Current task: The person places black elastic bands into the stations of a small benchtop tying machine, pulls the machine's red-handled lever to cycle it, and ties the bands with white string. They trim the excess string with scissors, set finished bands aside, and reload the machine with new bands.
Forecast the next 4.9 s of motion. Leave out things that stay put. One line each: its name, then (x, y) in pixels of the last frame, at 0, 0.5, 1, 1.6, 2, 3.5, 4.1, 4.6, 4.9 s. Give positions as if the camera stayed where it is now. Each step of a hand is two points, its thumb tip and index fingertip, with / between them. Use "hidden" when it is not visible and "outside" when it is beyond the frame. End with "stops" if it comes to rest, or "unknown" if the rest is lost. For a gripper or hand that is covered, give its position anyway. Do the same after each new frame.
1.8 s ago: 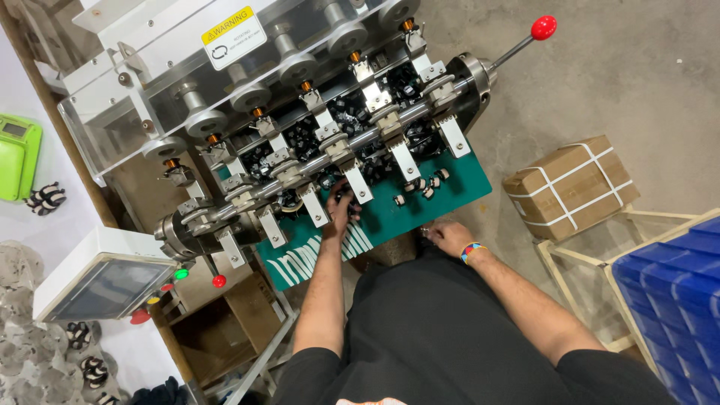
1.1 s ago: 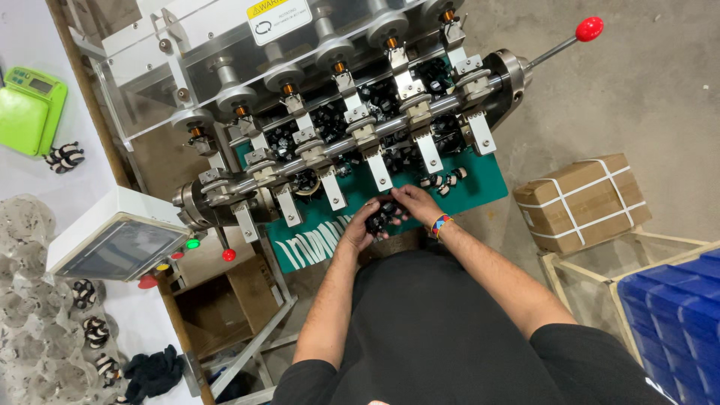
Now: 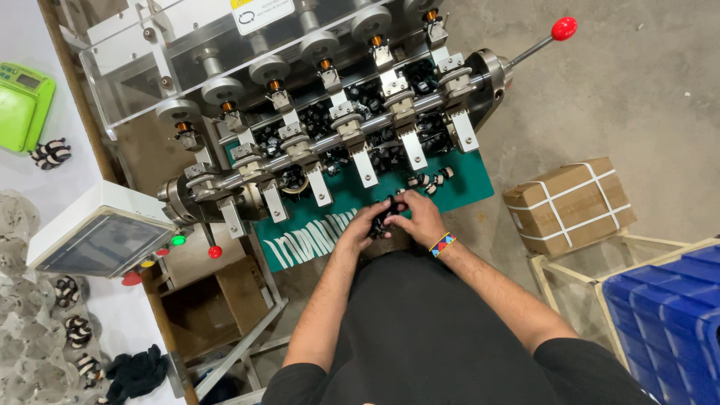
black plastic bobbin: (398, 205) (458, 171) (467, 159) (471, 154) stops
black plastic bobbin: hidden hidden hidden hidden hidden (355, 222) (331, 209) stops
bunch of black bobbins: (380, 223) (389, 214) (391, 210) (388, 206) (378, 221) (351, 228) (324, 247) (308, 242) (302, 245)
left hand: (386, 200)/(397, 205) (394, 208)/(400, 196) (406, 210)/(402, 195) (404, 203)/(399, 191) (377, 205)/(385, 208) (353, 218)/(352, 205) (316, 235)/(319, 225) (316, 242)/(310, 229) (308, 246)/(301, 233)
right hand: (390, 215)/(397, 199) (457, 175)/(452, 171) (464, 162)/(452, 167) (423, 189)/(421, 182) (421, 174)/(419, 173) (366, 218)/(360, 212) (339, 212)/(340, 205) (334, 223)/(331, 225) (318, 240)/(316, 236)

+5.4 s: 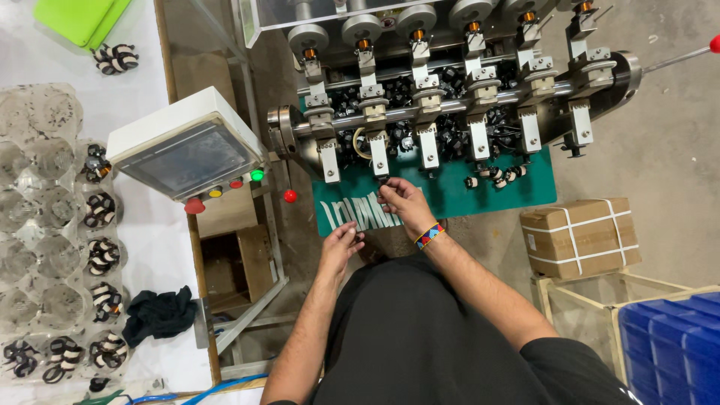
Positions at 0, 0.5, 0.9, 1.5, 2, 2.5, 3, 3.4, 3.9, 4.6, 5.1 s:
black plastic bobbin: hidden (336, 233) (344, 226) (333, 191) stops
left hand: (353, 225)/(358, 217) (348, 230)/(339, 214) (352, 230)/(352, 202) (341, 241)/(332, 229) (336, 263)/(328, 256) (332, 288)/(328, 297) (357, 267)/(354, 277) (378, 271)/(374, 279) (390, 292)/(391, 307) (395, 290)/(394, 302) (392, 300)/(393, 311)
right hand: (383, 186)/(381, 182) (383, 180)/(380, 181) (354, 225)/(350, 224) (341, 190)/(336, 189) (340, 186)/(333, 190) (433, 211)/(436, 194) (503, 164)/(520, 149) (498, 175)/(502, 162) (466, 189)/(480, 162) (478, 196)/(474, 173) (486, 196)/(484, 171)

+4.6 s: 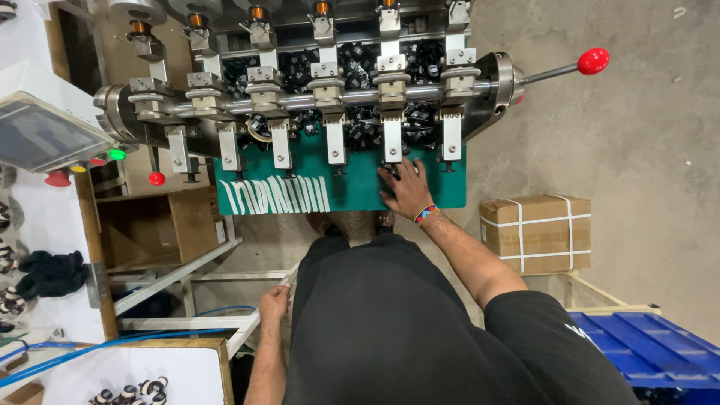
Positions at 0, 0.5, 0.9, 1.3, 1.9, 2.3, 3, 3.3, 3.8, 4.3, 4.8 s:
bunch of taped black coils: (395, 174) (394, 175) (387, 172) (371, 179) (284, 232) (114, 388) outside outside outside hidden hidden
black cloth: (52, 273) (52, 273) (52, 273) (52, 273) (52, 273) (52, 273) (52, 273) (52, 273) (85, 265) (248, 239) (256, 241)
left hand: (293, 275)/(293, 286) (290, 284)/(292, 294) (290, 284)/(288, 291) (285, 286)/(282, 291) (276, 323)/(278, 328) (270, 361)/(282, 366) (205, 352)/(208, 345) (111, 295)/(87, 288) (88, 261)/(79, 258) (259, 248)/(247, 232) (243, 212)/(242, 215)
right hand: (380, 192)/(378, 167) (389, 193)/(389, 166) (379, 183)/(378, 162) (373, 175)/(376, 166) (304, 217)/(298, 204) (175, 337)/(159, 333) (141, 376)/(112, 366) (241, 272)/(234, 256) (268, 281)/(271, 272) (259, 222)/(237, 238) (275, 242)/(274, 247)

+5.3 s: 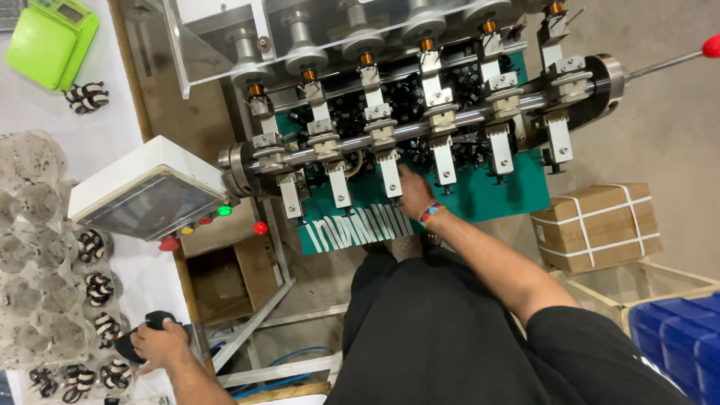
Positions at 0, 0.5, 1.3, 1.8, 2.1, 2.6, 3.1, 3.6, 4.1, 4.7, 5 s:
roll of masking tape: (349, 162) (368, 162) (494, 256) (502, 243) (485, 235) (494, 252) (480, 234) (490, 251) (474, 246) (480, 247) (470, 247)
strip of white tape: hidden hidden (483, 238) (489, 217) (487, 208) stops
strip of white tape: hidden hidden hidden hidden hidden (484, 233) (481, 207) stops
strip of white tape: hidden hidden hidden hidden hidden hidden hidden (476, 230) (474, 207) stops
left hand: (170, 311)/(135, 320) (323, 244)/(313, 231) (481, 233)/(471, 224) (488, 197)/(480, 190) (487, 198)/(482, 180) (479, 222)/(472, 214) (479, 202)/(472, 181) (473, 215)/(467, 210) (472, 204)/(465, 188) (465, 202)/(459, 197) (464, 202)/(460, 187)
right hand: (391, 191)/(379, 172) (359, 185)/(357, 175) (490, 247)/(483, 253) (498, 221)/(488, 236) (477, 221)/(477, 229) (485, 238)/(478, 243) (472, 224)/(473, 235) (482, 234)/(471, 245) (463, 234)/(473, 230) (476, 229)/(465, 241) (463, 228)/(478, 223)

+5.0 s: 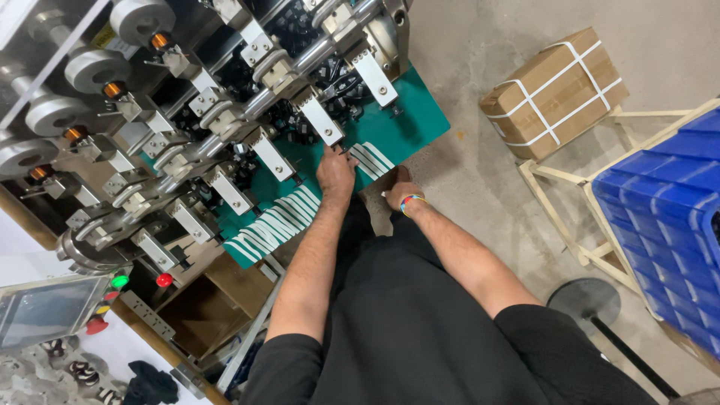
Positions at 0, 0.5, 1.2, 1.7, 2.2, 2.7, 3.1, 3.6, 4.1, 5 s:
roll of masking tape: (389, 196) (383, 206) (375, 206) (376, 199) (372, 213) (371, 200) (366, 196) (371, 200) (370, 222) (361, 201)
left hand: (358, 157)/(345, 144) (374, 189)/(360, 185) (368, 189)/(350, 175) (351, 162)/(338, 159) (373, 206)/(358, 197) (343, 164)/(332, 162) (348, 174)/(319, 155) (353, 172)/(319, 149) (372, 216)/(356, 206) (335, 161)/(323, 158)
right hand: (373, 180)/(391, 167) (366, 200)/(368, 202) (356, 207)/(361, 202) (361, 182)/(362, 200) (355, 218)/(357, 204) (355, 183)/(354, 201) (351, 184)/(363, 202) (355, 189)/(360, 201) (353, 230)/(358, 222) (346, 188)/(358, 202)

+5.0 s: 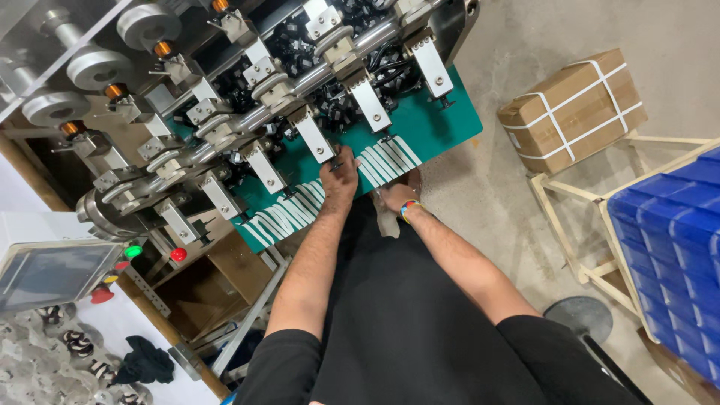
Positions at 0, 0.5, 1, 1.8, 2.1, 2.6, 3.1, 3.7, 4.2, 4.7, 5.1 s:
roll of masking tape: (382, 196) (384, 216) (380, 202) (382, 214) (376, 203) (378, 216) (375, 211) (372, 223) (370, 217) (364, 204) (371, 217)
left hand: (363, 153)/(352, 147) (377, 202)/(366, 197) (356, 153)/(349, 149) (350, 168)/(344, 163) (347, 162)/(337, 153) (376, 213)/(364, 207) (343, 171)/(336, 159) (373, 218)/(359, 206) (336, 172)/(328, 167) (334, 172)/(326, 166) (333, 173)/(321, 156)
right hand: (369, 181)/(379, 196) (369, 220)/(372, 217) (365, 185)/(366, 204) (370, 196)/(367, 213) (362, 191)/(367, 210) (363, 224)/(366, 218) (360, 193)/(361, 209) (355, 234)/(359, 221) (355, 197)/(354, 217) (347, 192)/(355, 211) (356, 213)/(371, 216)

